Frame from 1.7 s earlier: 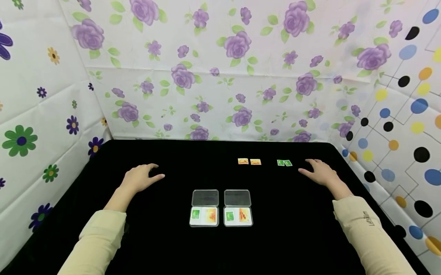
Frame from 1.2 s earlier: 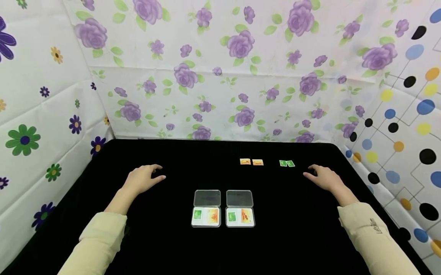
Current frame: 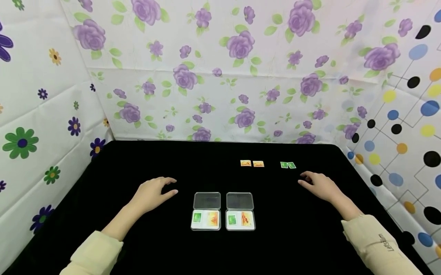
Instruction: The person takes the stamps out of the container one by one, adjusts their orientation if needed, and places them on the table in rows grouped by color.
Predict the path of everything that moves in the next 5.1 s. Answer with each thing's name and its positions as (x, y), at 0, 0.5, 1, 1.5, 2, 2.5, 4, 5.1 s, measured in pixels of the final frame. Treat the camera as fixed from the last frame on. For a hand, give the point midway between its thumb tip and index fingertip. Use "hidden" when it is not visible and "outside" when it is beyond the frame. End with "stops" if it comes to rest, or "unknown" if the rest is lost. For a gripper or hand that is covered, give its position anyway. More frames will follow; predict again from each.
left hand: (175, 185) (176, 191) (178, 199) (183, 207) (189, 212) (192, 214) stops
right hand: (294, 177) (289, 178) (282, 180) (273, 186) (258, 195) (244, 201) (203, 215) (196, 213)

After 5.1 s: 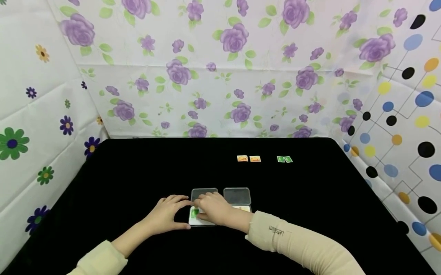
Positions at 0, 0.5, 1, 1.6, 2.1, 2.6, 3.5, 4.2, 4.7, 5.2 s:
green postage stamp: (194, 214) (194, 214) (195, 213) (195, 213) (195, 212) (195, 212) (195, 210) (213, 201) (234, 193) (255, 184)
right hand: (193, 209) (193, 209) (193, 208) (193, 209) (192, 208) (192, 209) (193, 206) (211, 198) (231, 191) (251, 183)

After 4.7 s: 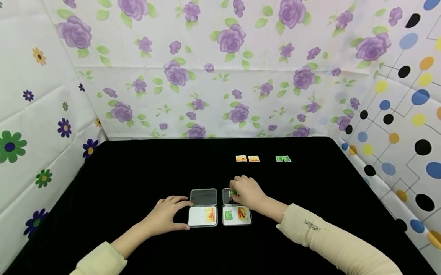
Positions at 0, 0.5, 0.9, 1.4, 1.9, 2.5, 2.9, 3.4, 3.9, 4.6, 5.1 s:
green postage stamp: (233, 193) (254, 184) (265, 178) (271, 167) (270, 161) stops
right hand: (229, 192) (250, 183) (262, 177) (269, 167) (267, 160) (268, 158) (267, 158) (268, 159) (269, 158) (268, 159) (260, 165)

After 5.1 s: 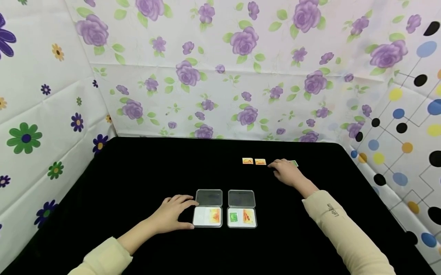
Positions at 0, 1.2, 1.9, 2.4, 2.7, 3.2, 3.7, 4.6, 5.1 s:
orange postage stamp: (215, 215) (215, 215) (215, 215) (215, 215) (215, 215) (215, 215) (216, 214) (217, 213) (215, 204)
right hand: (267, 168) (223, 198) (218, 203) (216, 207) (213, 207) (210, 210) (209, 210) (213, 207) (211, 199)

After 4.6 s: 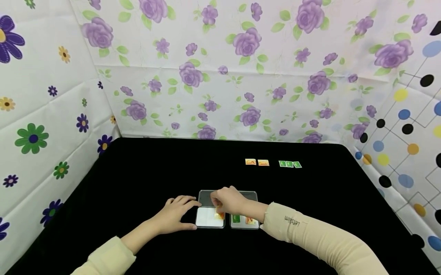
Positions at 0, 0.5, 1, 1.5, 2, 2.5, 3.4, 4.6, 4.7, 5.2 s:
orange postage stamp: (219, 214) (218, 204) (217, 198) (223, 190) (230, 180) (234, 170) (241, 159) stops
right hand: (215, 207) (213, 200) (215, 194) (222, 186) (228, 176) (233, 168) (238, 157) (237, 158) stops

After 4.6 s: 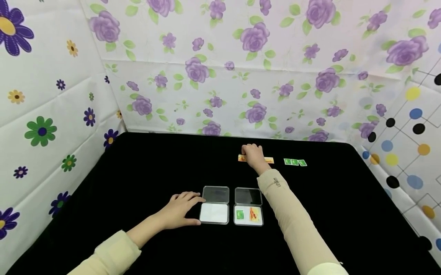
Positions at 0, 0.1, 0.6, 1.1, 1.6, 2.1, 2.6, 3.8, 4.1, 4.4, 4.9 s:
right hand: (241, 155) (241, 155) (239, 155) (240, 158) (240, 159) (241, 159) (242, 158) (250, 165) (252, 169) (253, 171) (253, 182)

